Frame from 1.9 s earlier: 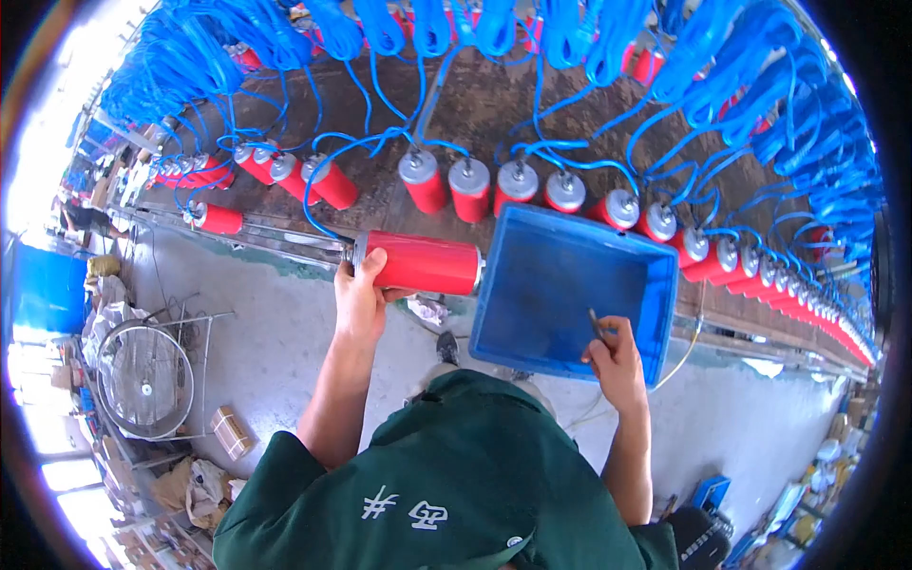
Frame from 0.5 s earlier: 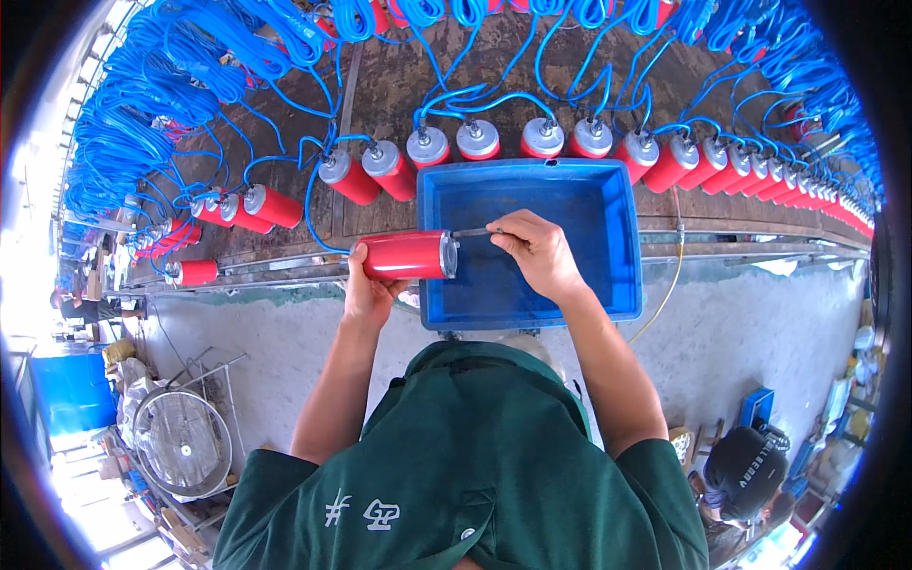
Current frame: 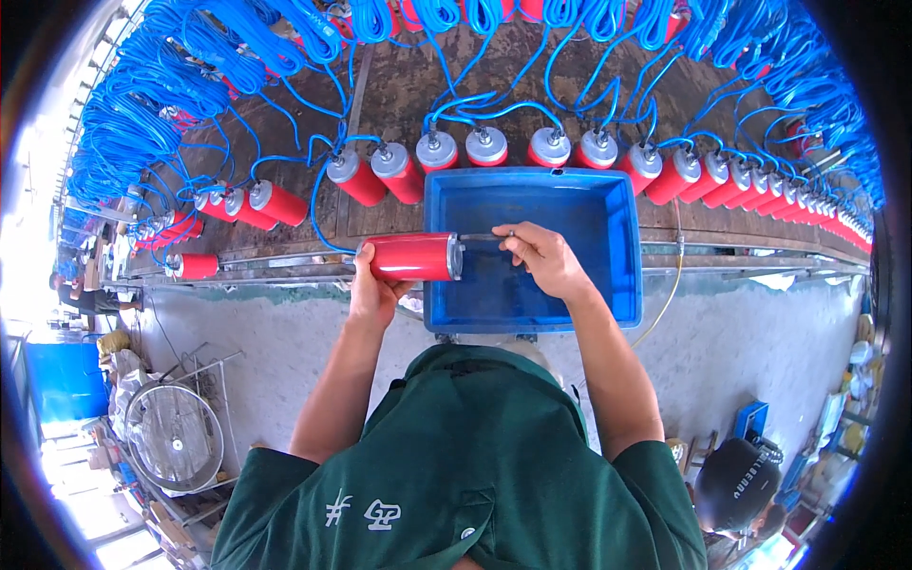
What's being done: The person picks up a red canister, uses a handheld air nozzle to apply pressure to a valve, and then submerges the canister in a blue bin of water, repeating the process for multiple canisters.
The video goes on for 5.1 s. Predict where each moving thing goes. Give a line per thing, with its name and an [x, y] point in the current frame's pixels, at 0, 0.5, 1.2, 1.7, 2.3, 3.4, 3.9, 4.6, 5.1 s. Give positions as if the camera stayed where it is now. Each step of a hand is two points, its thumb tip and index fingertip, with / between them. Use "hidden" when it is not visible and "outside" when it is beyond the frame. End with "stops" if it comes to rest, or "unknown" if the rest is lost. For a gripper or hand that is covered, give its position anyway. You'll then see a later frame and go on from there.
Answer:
metal T-handle valve stem: [489, 237] [497, 242] [508, 241] [511, 243] [505, 244] [500, 241] [499, 238] [486, 238] [480, 237]
left hand: [364, 242]/[396, 242] [369, 243]/[395, 242] [383, 243]/[400, 240] [384, 245]/[399, 241] [378, 243]/[396, 240] [374, 242]/[395, 239] [373, 240]/[394, 240] [360, 247]/[378, 242] [354, 244]/[373, 244]
right hand: [512, 232]/[501, 229] [530, 211]/[507, 241] [526, 226]/[529, 251] [528, 231]/[521, 229] [533, 237]/[527, 222] [512, 239]/[519, 224] [518, 255]/[513, 228] [654, 208]/[657, 207] [668, 232]/[677, 230]

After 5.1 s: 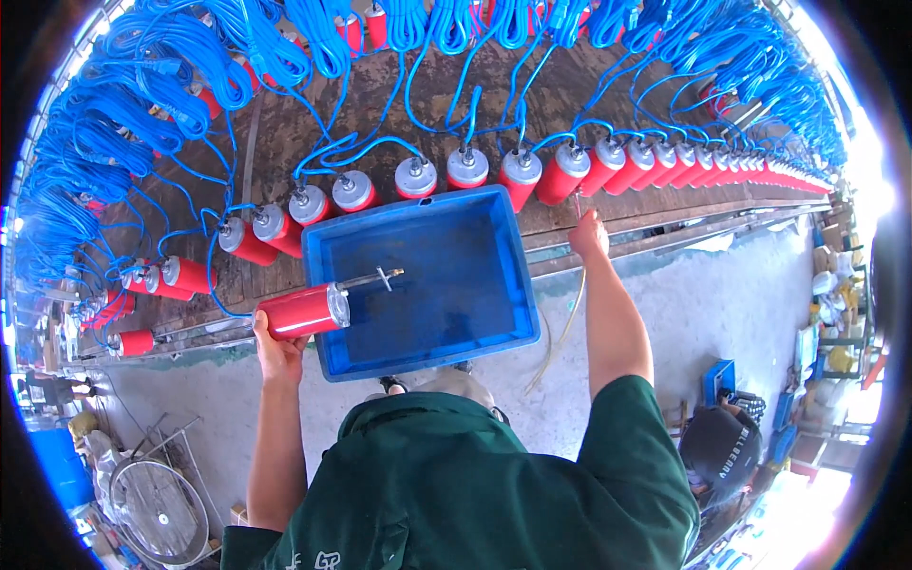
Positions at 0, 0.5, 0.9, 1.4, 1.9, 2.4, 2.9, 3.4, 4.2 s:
red canister with blue cord: [302, 312] [308, 309] [310, 309] [309, 310] [309, 310] [306, 311] [357, 293] [387, 273] [396, 276]
metal T-handle valve stem: [373, 278] [380, 272] [386, 272] [383, 271] [382, 271] [379, 270] [430, 271] [451, 247] [466, 257]
metal air nozzle with hose: [581, 215] [541, 284] [437, 302] [416, 303] [411, 303] [409, 301] [645, 262] [609, 270] [584, 222]
left hand: [254, 309]/[276, 303] [264, 306]/[284, 299] [269, 305]/[290, 297] [270, 305]/[293, 297] [272, 304]/[295, 298] [269, 305]/[293, 298] [328, 280]/[319, 282] [361, 261]/[362, 266] [370, 285]/[365, 283]
right hand: [575, 228]/[586, 223] [545, 254]/[550, 229] [439, 252]/[427, 260] [425, 250]/[412, 257] [423, 250]/[409, 259] [418, 246]/[407, 255] [625, 258]/[611, 247] [606, 285]/[607, 284] [593, 246]/[584, 227]

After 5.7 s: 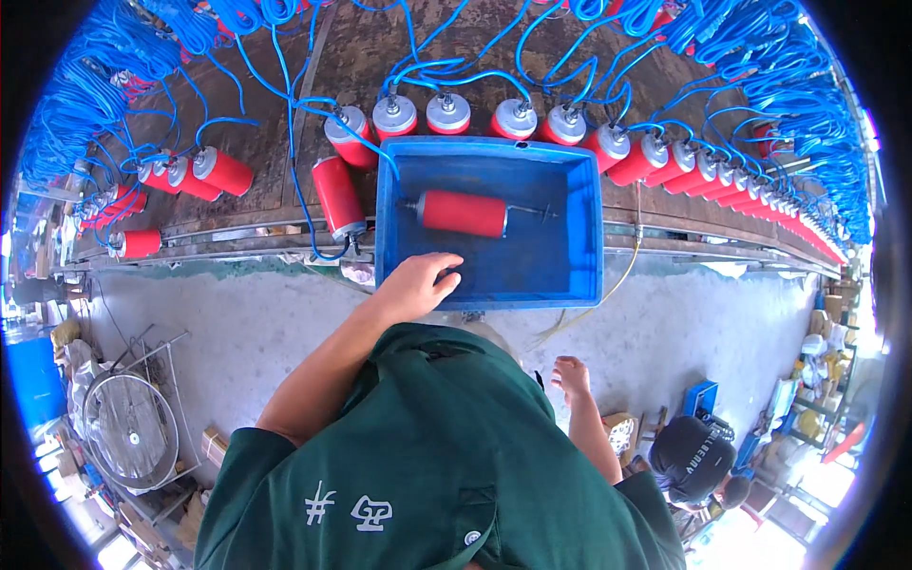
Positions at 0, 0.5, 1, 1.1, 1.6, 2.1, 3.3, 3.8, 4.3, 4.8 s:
metal T-handle valve stem: [533, 211] [533, 211] [533, 211] [533, 211] [534, 212] [534, 224] [533, 239] stops
left hand: [458, 278]/[460, 258] [460, 276]/[462, 255] [463, 275]/[465, 253] [465, 275]/[465, 254] [482, 239]/[482, 203] [481, 254]/[476, 227] [484, 261]/[477, 240] [488, 265]/[480, 247] stops

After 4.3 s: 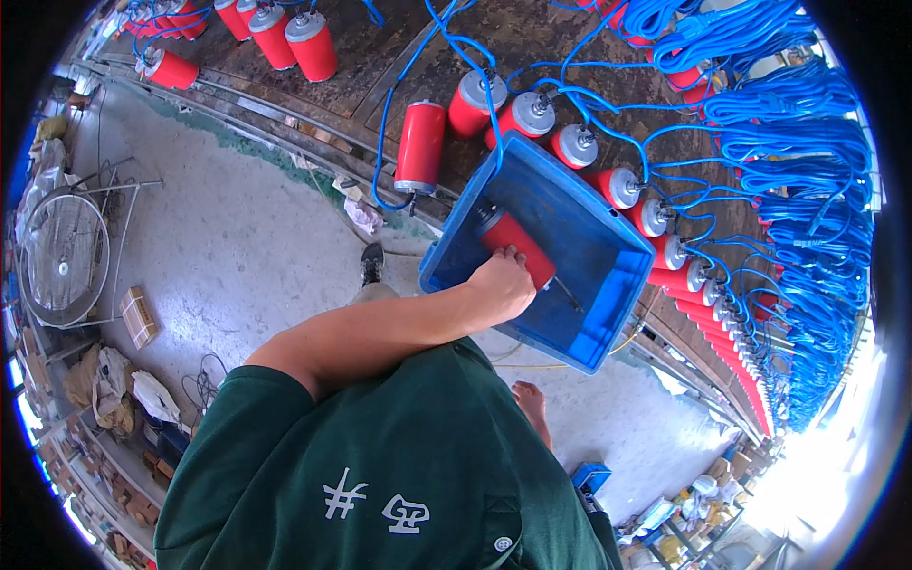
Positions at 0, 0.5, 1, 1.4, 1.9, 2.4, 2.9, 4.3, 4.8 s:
red canister with blue cord: [516, 248] [516, 250] [515, 249] [521, 254] [512, 241] [544, 225] [515, 223] [463, 213] [464, 216]
metal T-handle valve stem: [569, 295] [567, 294] [568, 295] [569, 296] [565, 281] [594, 281] [565, 268] [541, 257] [539, 260]
left hand: [516, 290]/[515, 269] [516, 289]/[515, 268] [516, 287]/[515, 265] [523, 262]/[532, 246] [485, 248]/[537, 230] [510, 226]/[574, 218] [473, 229]/[558, 225] [429, 227]/[506, 207] [429, 228]/[505, 210]
right hand: [516, 384]/[515, 380] [516, 383]/[515, 379] [515, 383]/[514, 379] [508, 386]/[508, 381] [475, 402]/[474, 398] [570, 378]/[568, 372] [556, 277]/[564, 263] [539, 273]/[552, 240] [536, 270]/[541, 271]

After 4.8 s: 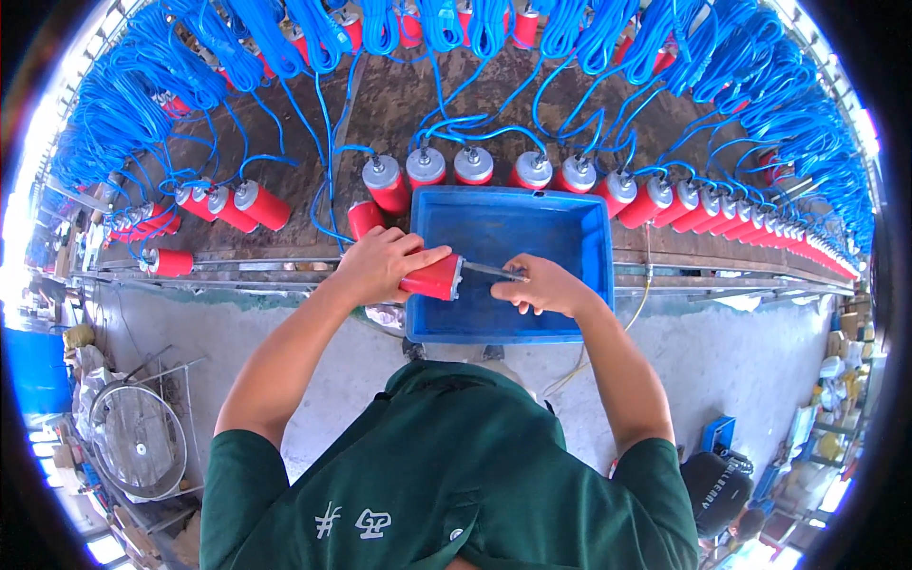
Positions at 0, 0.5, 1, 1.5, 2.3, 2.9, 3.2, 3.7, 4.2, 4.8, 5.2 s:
red canister with blue cord: [418, 271] [419, 270] [418, 271] [419, 271] [419, 271] [421, 273] [421, 260] [410, 260] [287, 204] [297, 202] [297, 202]
metal T-handle valve stem: [494, 271] [497, 270] [491, 270] [481, 271] [478, 269] [488, 265] [486, 272] [470, 273] [528, 289] [520, 295] [500, 288]
right hand: [500, 280]/[511, 278] [507, 272]/[510, 260] [476, 275]/[481, 270] [477, 279]/[489, 269] [476, 282]/[490, 278] [461, 271]/[479, 253] [451, 286]/[469, 263] [438, 293]/[459, 252] [490, 291]/[501, 261] [486, 291]/[499, 274] [468, 285]/[478, 269]

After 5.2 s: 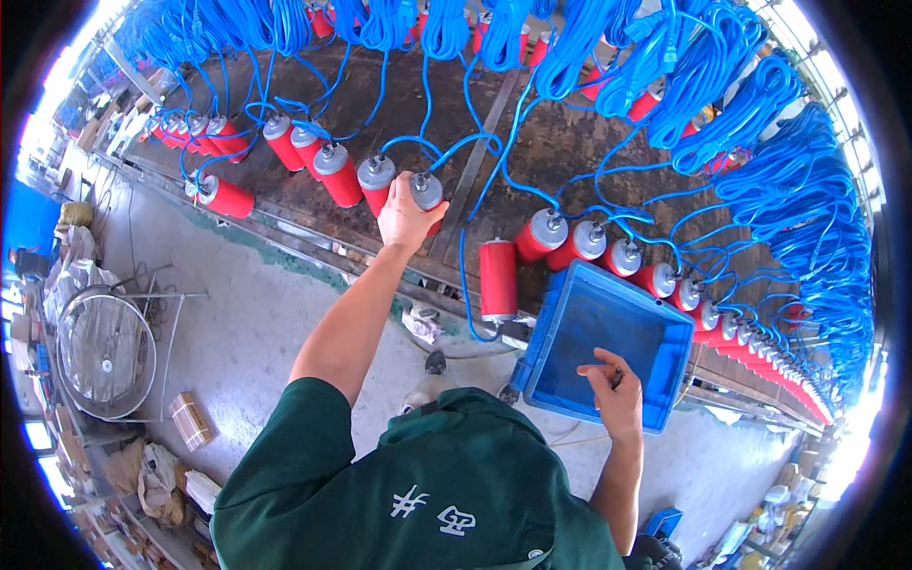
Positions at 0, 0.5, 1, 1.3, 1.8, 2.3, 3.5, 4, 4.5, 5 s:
red canister with blue cord: [497, 281] [497, 281] [493, 272] [491, 279] [579, 353] [589, 357] [584, 355] stops
metal T-handle valve stem: [616, 378] [624, 422] [620, 429] [634, 423] [626, 391] [608, 384] [598, 374] [601, 371] stops
left hand: [447, 203]/[410, 171] [496, 288]/[470, 254] [508, 280]/[463, 246] [489, 283]/[461, 243] [513, 356]/[565, 309] [522, 356]/[581, 320] stops
right hand: [593, 367]/[597, 352] [627, 410]/[625, 407] [621, 426]/[623, 414] [629, 427]/[630, 417] [621, 400]/[624, 382] [614, 394]/[615, 381] [624, 367]/[613, 368] [628, 367]/[616, 384] [621, 366]/[607, 384] [619, 370]/[612, 372]

